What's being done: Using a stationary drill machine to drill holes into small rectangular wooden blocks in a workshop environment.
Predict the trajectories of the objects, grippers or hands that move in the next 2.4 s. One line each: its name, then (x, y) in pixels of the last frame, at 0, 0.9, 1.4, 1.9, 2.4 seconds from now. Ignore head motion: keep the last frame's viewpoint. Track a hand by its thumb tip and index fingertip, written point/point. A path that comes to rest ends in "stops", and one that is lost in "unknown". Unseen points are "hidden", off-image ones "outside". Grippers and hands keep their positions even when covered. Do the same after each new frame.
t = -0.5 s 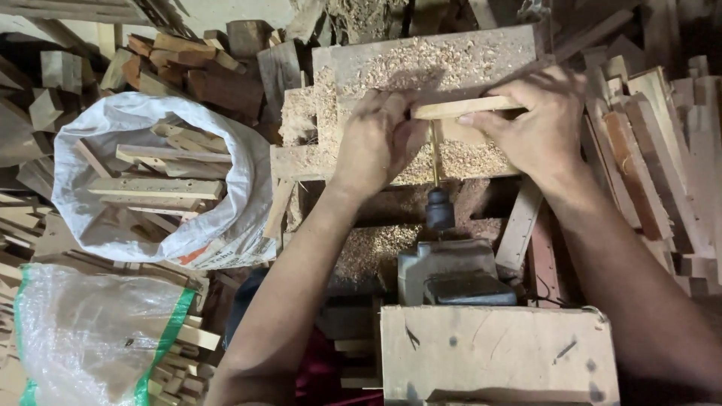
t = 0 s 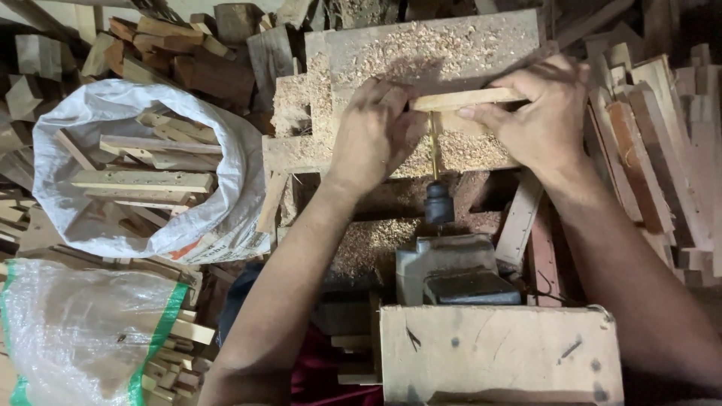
small pale rectangular wooden block: (453, 100) (454, 119) (404, 97) (386, 108) (383, 111)
left hand: (417, 118)/(421, 97) (411, 131)/(415, 125) (395, 120)/(397, 94) (401, 120)/(399, 103) (408, 113)/(399, 100)
right hand: (465, 108)/(494, 82) (472, 117)/(487, 108) (461, 106)/(460, 83) (451, 116)/(448, 94) (449, 113)/(449, 93)

